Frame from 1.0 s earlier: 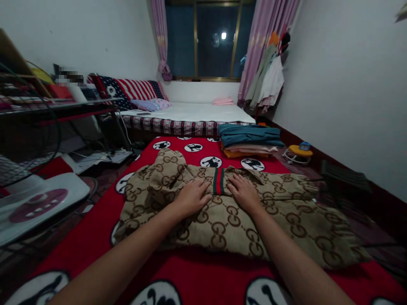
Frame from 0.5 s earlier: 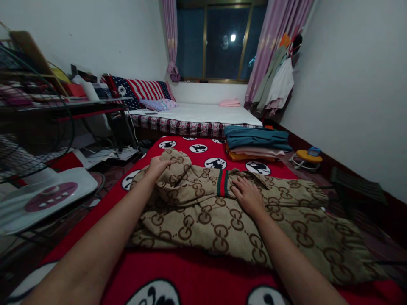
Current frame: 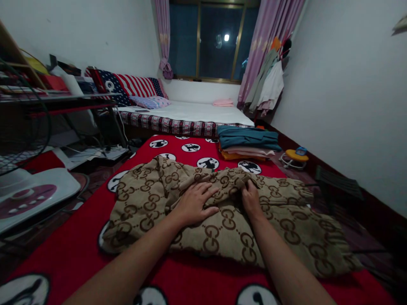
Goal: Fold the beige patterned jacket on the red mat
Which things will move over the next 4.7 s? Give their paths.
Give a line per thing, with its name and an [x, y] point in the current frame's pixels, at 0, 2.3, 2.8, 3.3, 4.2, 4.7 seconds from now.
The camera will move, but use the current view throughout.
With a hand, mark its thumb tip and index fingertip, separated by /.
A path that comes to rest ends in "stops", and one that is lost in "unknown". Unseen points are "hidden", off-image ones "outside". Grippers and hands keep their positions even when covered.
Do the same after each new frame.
beige patterned jacket: [223, 212] [225, 209] [222, 212] [218, 208] [217, 210] [215, 209]
left hand: [218, 210]/[219, 190] [173, 168]/[172, 174] [174, 171]/[175, 171] [200, 192]/[197, 186] [174, 179]/[173, 174] [169, 171]/[170, 176]
right hand: [241, 180]/[236, 177] [309, 173]/[325, 165] [213, 203]/[209, 192] [225, 186]/[223, 182] [207, 207]/[202, 202] [216, 190]/[215, 188]

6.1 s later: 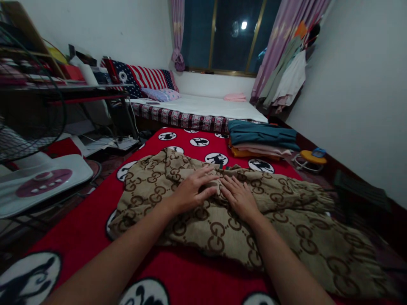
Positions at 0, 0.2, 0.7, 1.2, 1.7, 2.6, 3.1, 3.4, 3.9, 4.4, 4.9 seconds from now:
left hand: [214, 189]/[219, 179] [220, 199]/[221, 195] [216, 194]/[219, 186] [216, 197]/[217, 181] [216, 197]/[217, 181] [210, 185]/[211, 180] [193, 178]/[196, 171] [194, 173]/[194, 174] [199, 191]/[203, 176] [188, 179]/[198, 177] [217, 191]/[207, 201]
right hand: [223, 188]/[219, 180] [245, 179]/[240, 174] [269, 177]/[266, 172] [243, 184]/[247, 176] [243, 185]/[247, 175] [244, 184]/[248, 176] [250, 180]/[252, 172] [233, 186]/[234, 178] [250, 187]/[251, 181] [262, 183]/[261, 184] [263, 183]/[261, 181]

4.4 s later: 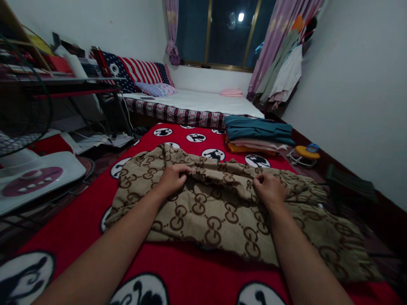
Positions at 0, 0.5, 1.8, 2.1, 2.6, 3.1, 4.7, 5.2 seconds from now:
beige patterned jacket: [224, 203] [223, 203] [222, 203] [222, 203] [222, 203] [221, 204] [226, 204] [197, 197]
left hand: [184, 175]/[194, 172] [213, 187]/[203, 196] [191, 170]/[189, 162] [196, 166]/[193, 157] [227, 181]/[226, 171] [224, 189]/[222, 176] [225, 189]/[223, 176] [153, 148]/[167, 144]
right hand: [258, 178]/[257, 179] [258, 178]/[257, 175] [236, 179]/[239, 171] [237, 178]/[241, 171] [240, 178]/[243, 171] [259, 177]/[257, 173] unknown

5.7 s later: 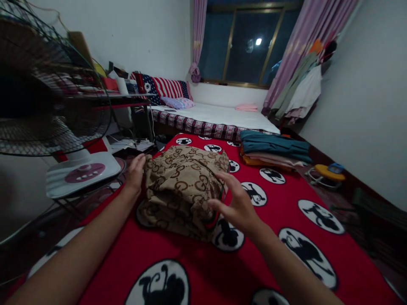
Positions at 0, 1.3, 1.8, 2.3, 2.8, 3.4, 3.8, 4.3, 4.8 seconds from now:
beige patterned jacket: [184, 188] [204, 199] [203, 199] [198, 199] [204, 202] [234, 170] [235, 184] [230, 183] [226, 183]
right hand: [209, 201]/[214, 175] [221, 179]/[221, 173] [231, 174]/[231, 167] [240, 176]/[247, 171] [241, 178]/[241, 178] [287, 198]/[281, 192] [263, 213]/[261, 195] [265, 212]/[251, 200] [253, 190]/[256, 177]

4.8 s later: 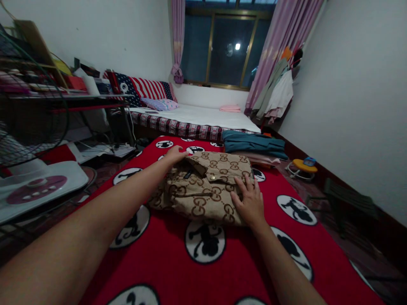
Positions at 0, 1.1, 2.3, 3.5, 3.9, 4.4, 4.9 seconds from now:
beige patterned jacket: [207, 186] [201, 186] stops
right hand: [234, 190]/[236, 177] [223, 184]/[224, 173] [225, 184]/[226, 174] stops

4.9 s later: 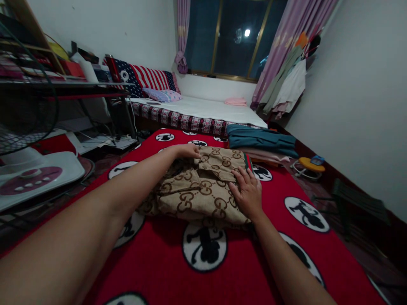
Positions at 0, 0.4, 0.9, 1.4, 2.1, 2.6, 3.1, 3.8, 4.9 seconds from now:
left hand: [202, 159]/[197, 160] [220, 175]/[220, 168] [207, 178]/[211, 177] [207, 174]/[210, 174] [218, 191]/[220, 189] [233, 176]/[226, 181] unknown
right hand: [231, 183]/[232, 171] [231, 183]/[231, 172] [249, 186]/[245, 177] [250, 181]/[245, 179] [260, 188]/[259, 183] [260, 186]/[255, 184] [262, 190]/[259, 190] [251, 185]/[247, 189] [192, 162]/[195, 168]

